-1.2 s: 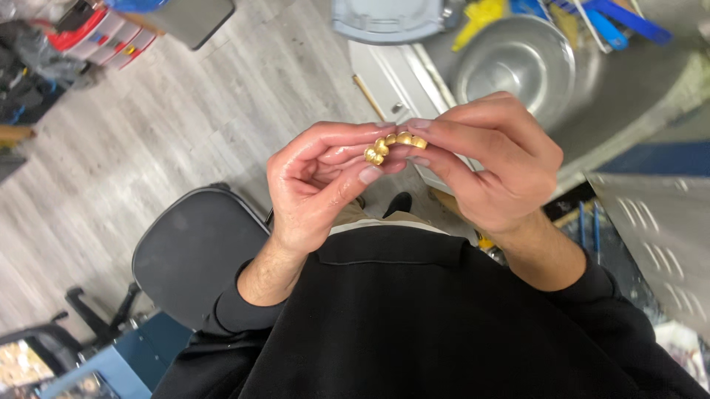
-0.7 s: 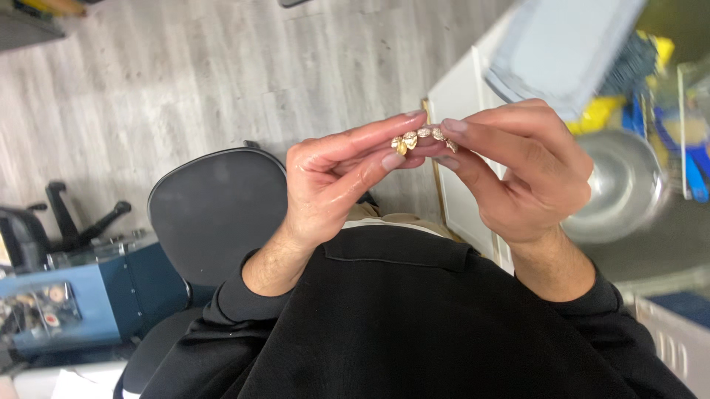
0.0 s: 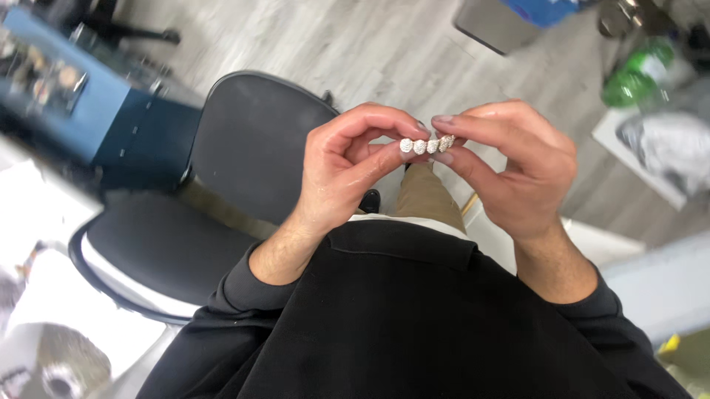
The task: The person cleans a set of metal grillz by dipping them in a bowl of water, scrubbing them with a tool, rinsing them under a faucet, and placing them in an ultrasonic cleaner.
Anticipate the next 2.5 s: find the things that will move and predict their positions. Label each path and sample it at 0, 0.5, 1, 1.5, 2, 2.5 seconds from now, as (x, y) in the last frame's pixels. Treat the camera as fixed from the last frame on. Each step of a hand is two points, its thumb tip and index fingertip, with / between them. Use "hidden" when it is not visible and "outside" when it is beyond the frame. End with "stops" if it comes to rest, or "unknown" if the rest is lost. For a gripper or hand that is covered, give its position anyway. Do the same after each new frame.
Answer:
gold jeweled grillz: (426, 145) outside (360, 59) (410, 349) hidden hidden
left hand: (412, 145)/(416, 133) outside (372, 72)/(351, 65) (425, 354)/(414, 354) outside outside
right hand: (435, 143)/(447, 122) outside (368, 59)/(349, 49) (425, 347)/(399, 375) (407, 392)/outside outside

